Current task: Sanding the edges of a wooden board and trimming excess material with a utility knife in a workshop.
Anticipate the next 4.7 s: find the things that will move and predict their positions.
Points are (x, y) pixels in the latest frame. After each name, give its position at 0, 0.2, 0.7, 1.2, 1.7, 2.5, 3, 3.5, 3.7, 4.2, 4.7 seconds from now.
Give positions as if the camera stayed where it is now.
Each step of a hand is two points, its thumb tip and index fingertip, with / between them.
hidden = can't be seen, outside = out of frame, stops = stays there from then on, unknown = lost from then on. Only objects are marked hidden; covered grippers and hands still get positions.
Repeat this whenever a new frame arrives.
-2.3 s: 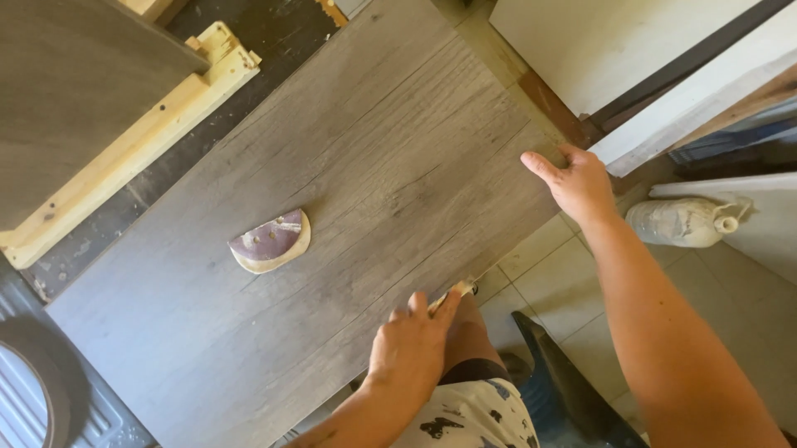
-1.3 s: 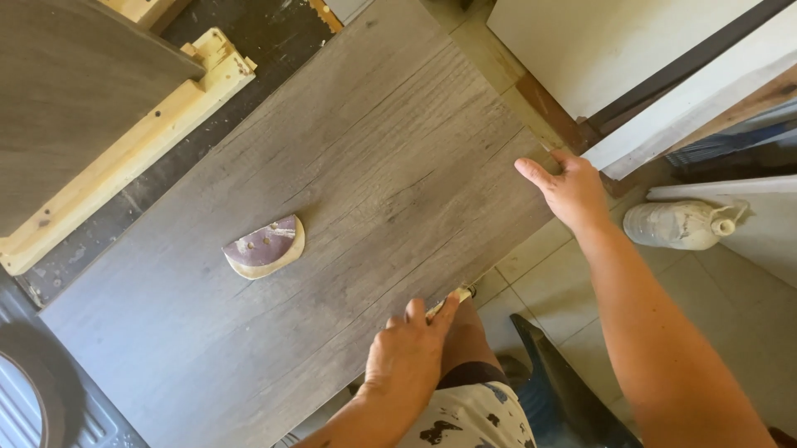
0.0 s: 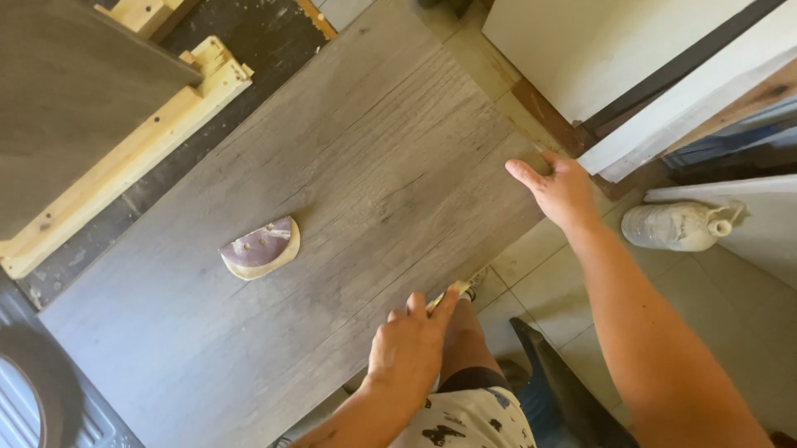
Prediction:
utility knife: (440, 301) (433, 308) (453, 273) (369, 349) (387, 348) (389, 349) (406, 329) (408, 326) (403, 335) (415, 326) (412, 326)
left hand: (419, 353)/(452, 287) (409, 354)/(445, 294) (435, 316)/(466, 260) (352, 384)/(389, 334) (369, 384)/(399, 332) (370, 386)/(402, 332) (386, 368)/(417, 314) (393, 372)/(419, 312) (387, 374)/(414, 319) (395, 369)/(426, 311) (391, 364)/(425, 310)
right hand: (507, 160)/(536, 158) (510, 159)/(545, 155) (512, 163)/(538, 152) (489, 306)/(491, 259) (524, 193)/(553, 181) (527, 193)/(561, 176) stops

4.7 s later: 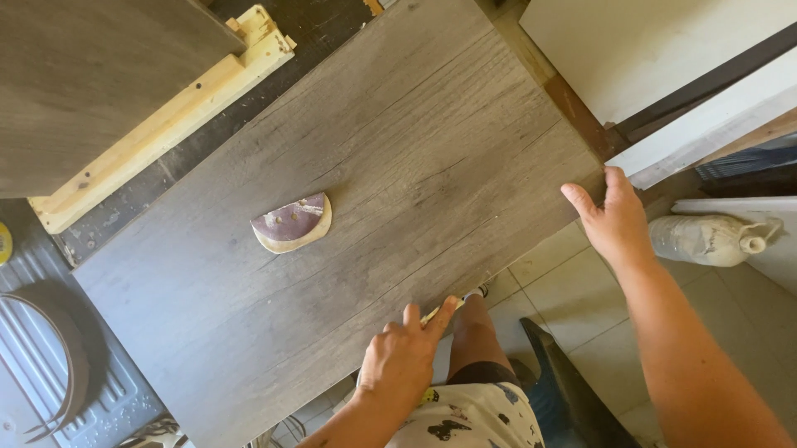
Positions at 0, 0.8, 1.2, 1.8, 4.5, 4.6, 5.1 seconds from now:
utility knife: (435, 314) (460, 291) (396, 239) (255, 331) outside stops
yellow tin can: (4, 243) (4, 243) (4, 243) (4, 243) outside (64, 272) (153, 338)
left hand: (411, 350)/(449, 299) (433, 332)/(473, 277) (389, 273)/(413, 214) (271, 356)/(250, 314) outside (44, 321)/outside (25, 417)/(64, 326)
right hand: (568, 184)/(603, 169) (563, 187)/(604, 168) (473, 272)/(503, 217) (428, 367)/(403, 314) (182, 337)/(166, 316) (65, 340)/(59, 324) (62, 347)/(110, 302)

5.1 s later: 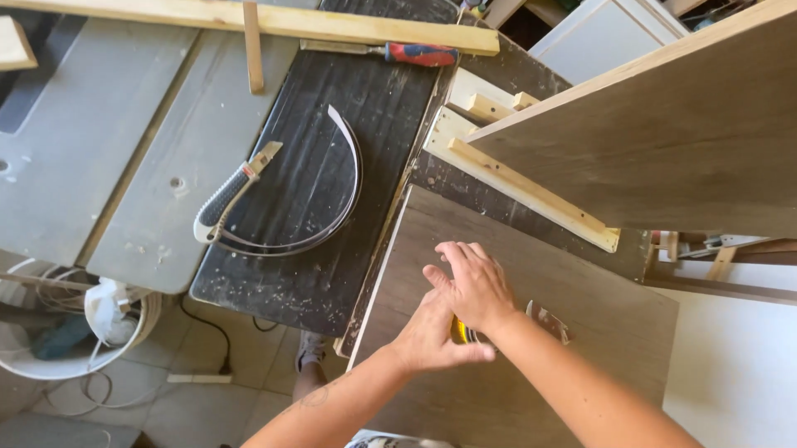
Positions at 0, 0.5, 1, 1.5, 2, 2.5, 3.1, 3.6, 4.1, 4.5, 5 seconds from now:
yellow tin can: (462, 324) (465, 327) (467, 317) (473, 320) (479, 321) (469, 313) (470, 325) (469, 321) (497, 329) (566, 434) outside
left hand: (492, 354)/(489, 286) (501, 355)/(480, 288) (479, 342)/(466, 294) (470, 345)/(466, 286) (470, 343)/(466, 285) (477, 326)/(464, 284) (476, 336)/(470, 283) (473, 331)/(472, 282) (519, 381)/(491, 300) outside/(574, 417) outside
right hand: (427, 269)/(439, 255) (427, 267)/(438, 262) (439, 303)/(445, 299) (465, 274)/(458, 286) (495, 239)/(485, 261) (445, 298)/(456, 297) (426, 281)/(451, 279) (439, 264)/(447, 270) (522, 370)/(502, 330) outside/(546, 383) (606, 431)/(558, 423)

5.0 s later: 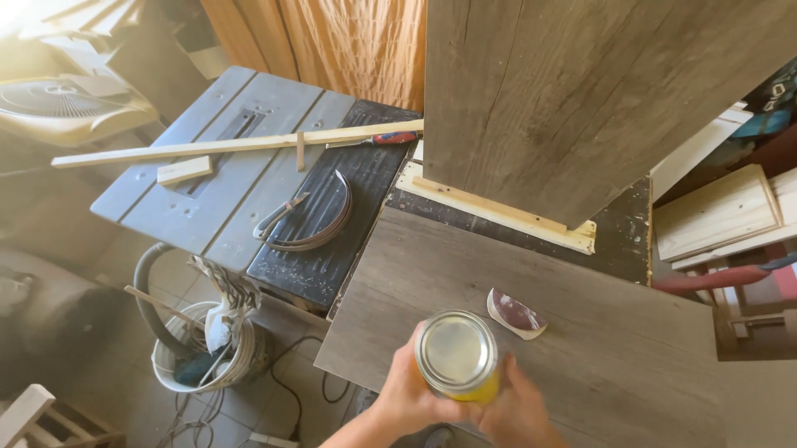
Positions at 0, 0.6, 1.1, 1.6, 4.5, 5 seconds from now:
yellow tin can: (458, 358) (471, 365) (448, 344) (440, 325) hidden hidden
left hand: (479, 403)/(456, 321) (500, 392)/(516, 298) (440, 309)/(480, 230) (396, 224)/(388, 217) unknown
right hand: (508, 353)/(463, 345) (489, 323)/(458, 309) (482, 318)/(454, 309) (473, 304)/(433, 319) unknown

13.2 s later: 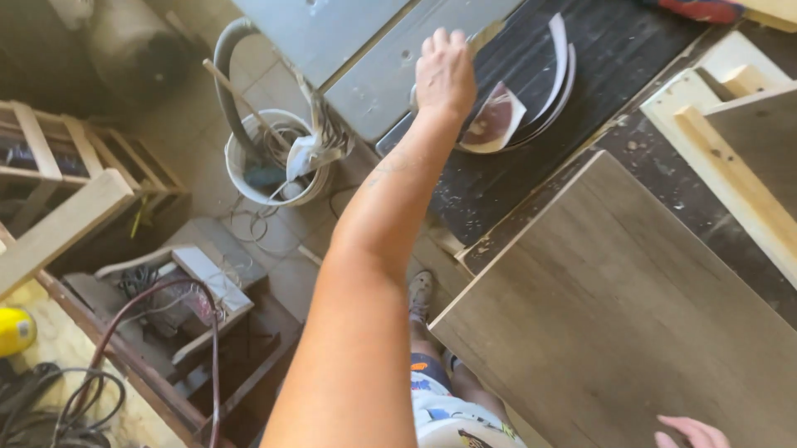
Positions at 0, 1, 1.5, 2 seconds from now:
utility knife: (458, 60) (415, 377) (418, 376) (419, 372)
left hand: (452, 66)/(458, 54) (407, 405)/(410, 373) (412, 400)/(411, 371) (404, 405)/(410, 384)

